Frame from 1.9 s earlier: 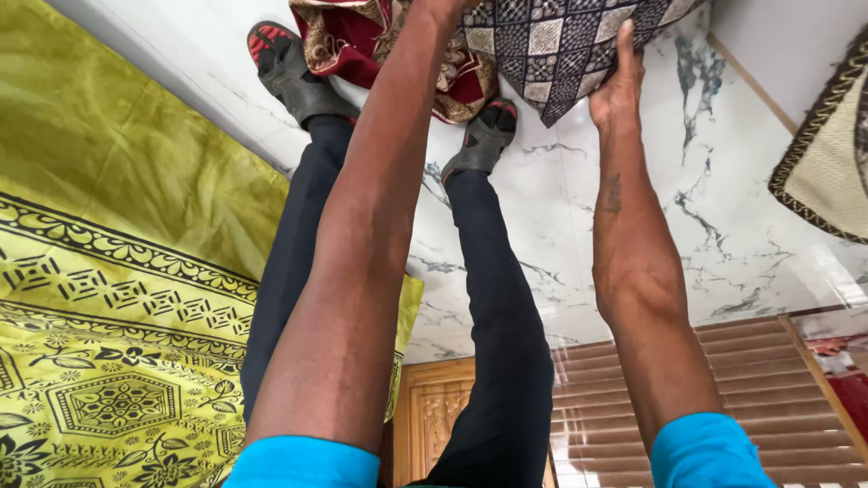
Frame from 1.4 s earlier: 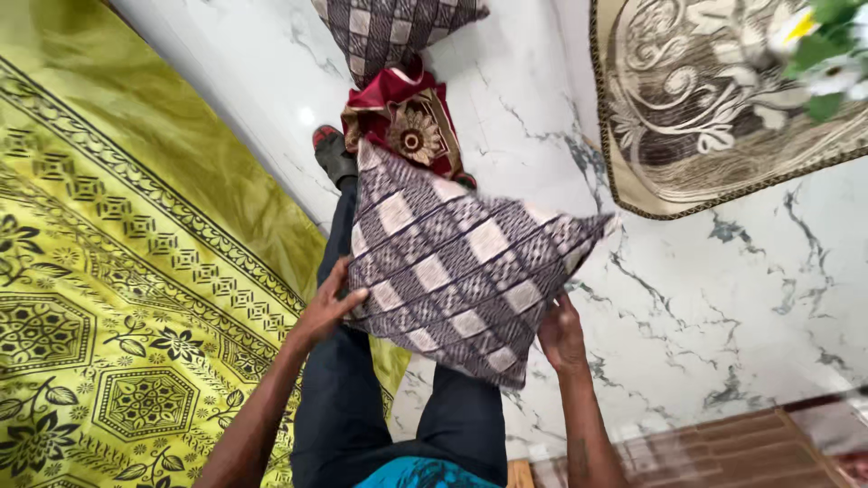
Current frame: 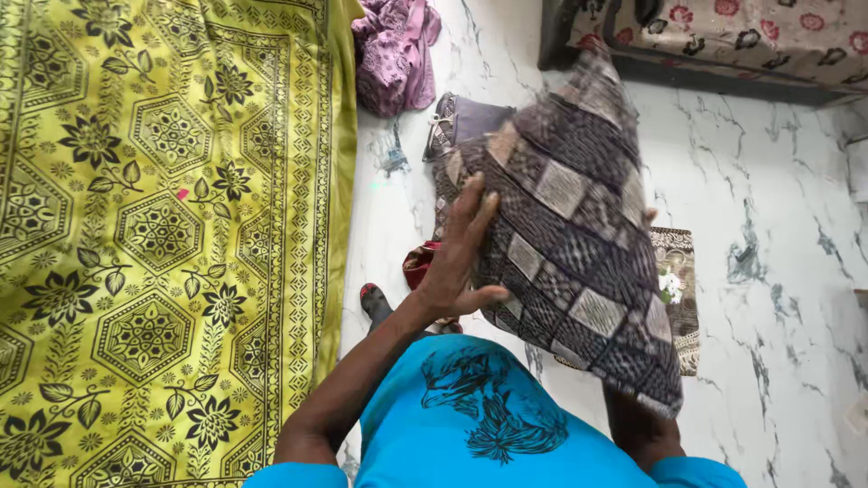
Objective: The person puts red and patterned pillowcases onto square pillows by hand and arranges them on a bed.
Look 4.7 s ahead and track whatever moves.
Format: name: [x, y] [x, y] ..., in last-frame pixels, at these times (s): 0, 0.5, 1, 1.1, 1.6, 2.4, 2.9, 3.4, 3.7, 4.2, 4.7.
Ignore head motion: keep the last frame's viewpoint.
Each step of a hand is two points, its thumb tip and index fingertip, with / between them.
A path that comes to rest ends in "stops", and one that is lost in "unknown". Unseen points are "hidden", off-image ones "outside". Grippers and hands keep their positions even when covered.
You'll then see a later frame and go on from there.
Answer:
navy and beige checkered pillow: [572, 237] [537, 196] [486, 200] [424, 207] [440, 199] [500, 227] [547, 249] [529, 313] [534, 363] [515, 325] [521, 258]
red pillowcase with gold flower: [423, 264] [423, 264] [423, 264] [423, 264] [423, 264] [423, 264] [423, 264] [423, 264] [450, 286] [418, 260] [331, 222]
left hand: [501, 272]/[469, 191] [456, 221]/[400, 131] [432, 231]/[392, 152] [436, 214]/[383, 146] [420, 184]/[381, 136] [424, 192]/[408, 137] [536, 249]/[508, 222] [461, 277]/[455, 279] [435, 287]/[428, 276] [414, 276]/[413, 274] [285, 238]/[290, 241]
right hand: [671, 214]/[646, 188] [650, 103]/[657, 104] [574, 160]/[590, 134] [504, 193]/[511, 162] [498, 228]/[505, 197] [623, 233]/[636, 223] [566, 292]/[582, 244] [567, 351]/[588, 330] [575, 399]/[584, 370] [560, 365]/[569, 350] [562, 279]/[568, 253]

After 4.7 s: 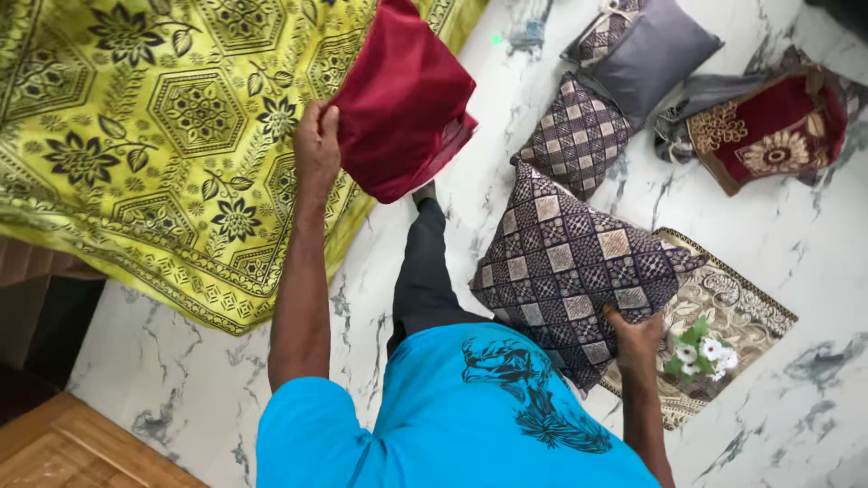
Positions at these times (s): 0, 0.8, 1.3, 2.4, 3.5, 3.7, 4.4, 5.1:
navy and beige checkered pillow: [576, 271] [454, 127] [447, 25] [410, 105] [383, 107] [376, 113] [363, 144] [369, 160]
red pillowcase with gold flower: [400, 106] [263, 115] [263, 115] [271, 68] [239, 85] [250, 94] [245, 109] [246, 112]
left hand: [335, 108]/[340, 114] [311, 221]/[300, 225] [340, 201]/[336, 205] [305, 102]/[301, 102] [305, 156]/[287, 149] [309, 174]/[307, 179] [292, 189]/[290, 184] [313, 195]/[312, 202]
right hand: [605, 311]/[633, 288] [501, 158]/[540, 113] [480, 18]/outside [430, 78]/[431, 44] [356, 45]/[371, 41] [352, 50]/[367, 40] [390, 81]/[393, 80] [368, 96]/[377, 89]

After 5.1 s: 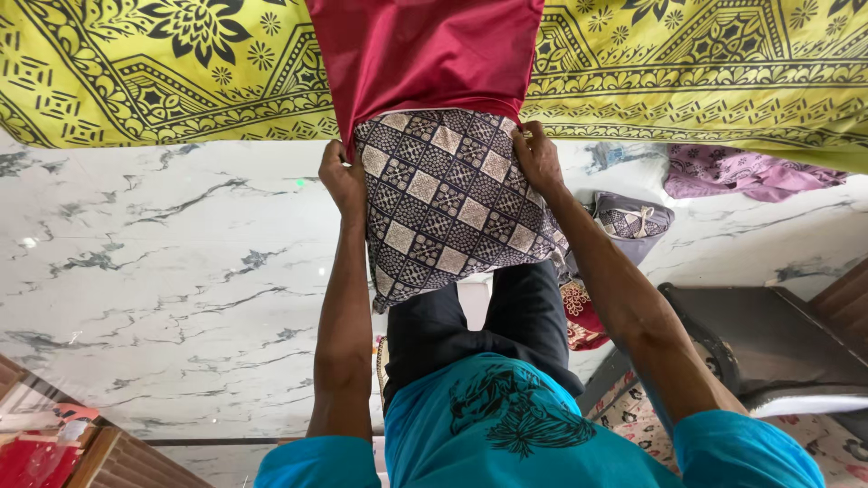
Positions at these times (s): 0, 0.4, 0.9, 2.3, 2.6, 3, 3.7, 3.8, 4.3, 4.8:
navy and beige checkered pillow: [448, 197] [444, 195] [445, 271] [496, 286] [505, 271] [574, 270] [562, 283] [559, 307] [531, 403] [511, 423]
red pillowcase with gold flower: [427, 54] [428, 52] [435, 143] [560, 179] [577, 176] [751, 120] outside outside outside outside
left hand: [352, 143]/[346, 157] [349, 142]/[344, 145] [339, 225]/[334, 234] [382, 205]/[392, 204] [422, 207]/[405, 186] [426, 197]/[444, 152] [450, 181]/[495, 146] [456, 198]/[500, 157] [521, 266]/[564, 198] [468, 257]/[488, 250]
right hand: [515, 131]/[524, 123] [521, 128]/[524, 132] [543, 218]/[543, 220] [649, 277]/[645, 253] [664, 246]/[652, 224] [860, 283]/outside [862, 394]/outside [840, 438]/outside outside outside

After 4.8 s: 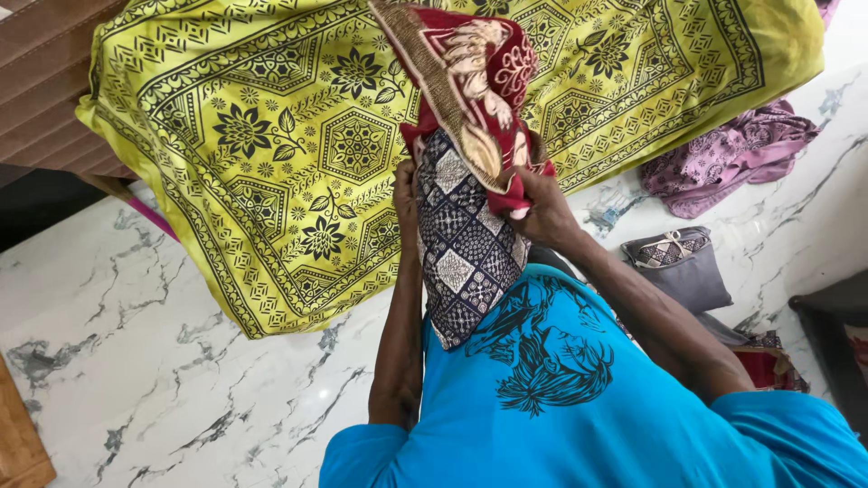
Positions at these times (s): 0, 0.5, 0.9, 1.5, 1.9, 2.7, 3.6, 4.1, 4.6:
navy and beige checkered pillow: [468, 230] [465, 277] [435, 213] [465, 229] [573, 163] [517, 204] [567, 232] [580, 234] [584, 231]
red pillowcase with gold flower: [468, 88] [430, 158] [381, 99] [431, 164] [434, 142] [573, 226] [448, 284] [465, 267] [498, 243]
left hand: [416, 180]/[421, 173] [414, 264]/[417, 259] [365, 203]/[376, 195] [431, 228]/[424, 217] [468, 129]/[461, 130] [488, 277]/[479, 272] [495, 239]/[504, 232] [508, 246]/[517, 229] [512, 266]/[497, 262]
right hand: [496, 208]/[502, 189] [513, 263]/[512, 249] [482, 174]/[474, 161] [496, 207]/[490, 194] [599, 128]/[594, 125] [571, 235]/[562, 227] [599, 286]/[594, 277] [634, 226]/[608, 202] [659, 220]/[631, 210]

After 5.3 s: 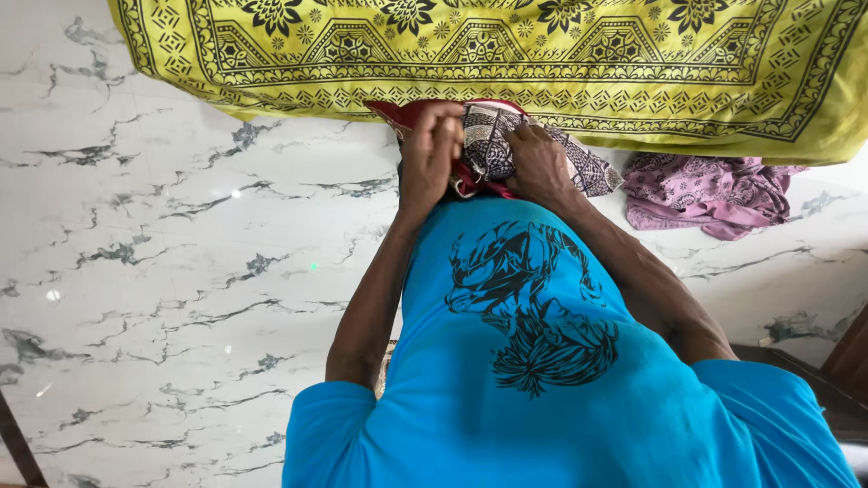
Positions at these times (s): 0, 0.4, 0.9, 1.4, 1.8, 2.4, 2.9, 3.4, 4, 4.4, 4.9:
navy and beige checkered pillow: [505, 142] [510, 119] [508, 130] [558, 136] [556, 111] [527, 86] [504, 93] [495, 90] [527, 80] [525, 86] [511, 112]
red pillowcase with gold flower: [427, 119] [449, 120] [435, 124] [434, 136] [470, 151] [472, 146] [464, 152] [479, 147] [508, 128] [527, 126] [513, 154]
left hand: [452, 129]/[460, 120] [483, 173]/[486, 143] [488, 168]/[490, 154] [488, 154]/[507, 129] [468, 133]/[463, 131] [441, 120]/[449, 110] [428, 126]/[434, 117] [412, 135]/[408, 137] [446, 118]/[435, 123] [462, 98]/[446, 104] [461, 137]/[438, 137]
right hand: [515, 174]/[514, 136] [514, 139]/[535, 119] [503, 137]/[528, 116] [501, 142]/[509, 131] [498, 146]/[487, 115] [490, 156]/[476, 120] [504, 169]/[498, 146] [563, 134]/[561, 114] [585, 98]/[587, 91] [609, 127]/[594, 120] [576, 127]/[578, 135]

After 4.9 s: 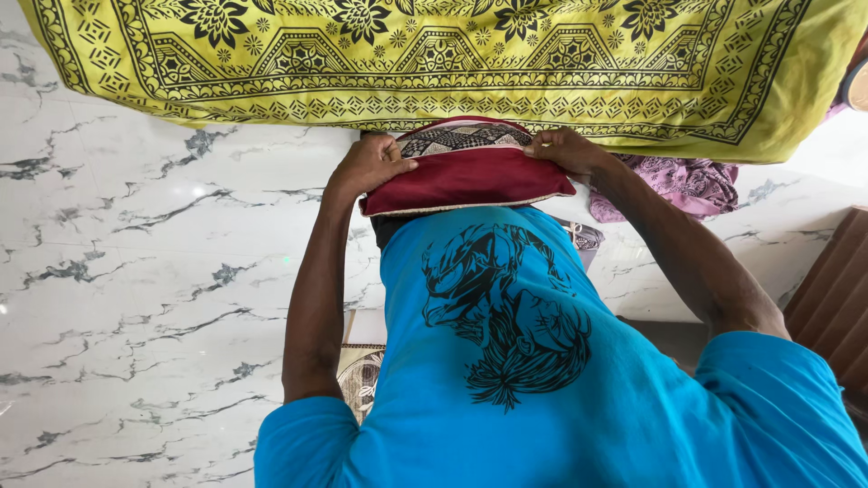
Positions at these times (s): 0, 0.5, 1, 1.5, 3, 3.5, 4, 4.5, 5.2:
navy and beige checkered pillow: [464, 138] [466, 149] [462, 157] [473, 168] [484, 175] [478, 175] [471, 174] hidden hidden
red pillowcase with gold flower: [468, 179] [468, 191] [463, 199] [449, 144] [431, 123] [432, 122] [424, 141] [423, 154] [393, 130]
left hand: [414, 166]/[391, 165] [413, 175]/[410, 178] [418, 183]/[410, 188] [464, 164]/[438, 162] [392, 202]/[402, 175] [377, 213]/[389, 187] [399, 218]/[385, 180] [396, 190]/[383, 173] [326, 72]/[333, 70]
right hand: [528, 150]/[530, 157] [529, 160]/[544, 178] [473, 132]/[472, 121] [496, 157]/[492, 150] [533, 150]/[542, 148] [536, 195]/[541, 187] [521, 177]/[524, 172] [487, 205]/[494, 140] [453, 140]/[451, 113]

